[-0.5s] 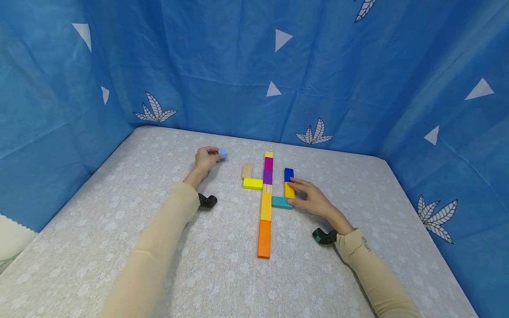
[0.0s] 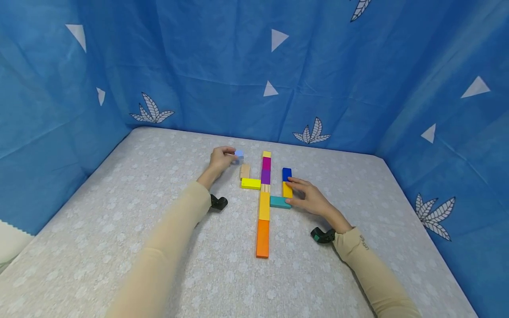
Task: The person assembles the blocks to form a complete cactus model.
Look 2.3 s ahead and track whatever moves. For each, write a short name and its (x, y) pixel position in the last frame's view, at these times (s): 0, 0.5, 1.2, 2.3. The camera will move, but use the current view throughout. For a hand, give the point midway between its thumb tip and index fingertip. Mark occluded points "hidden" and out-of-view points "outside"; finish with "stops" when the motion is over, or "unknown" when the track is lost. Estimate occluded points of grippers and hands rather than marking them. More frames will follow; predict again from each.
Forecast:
left hand: (235, 153) (241, 156) stops

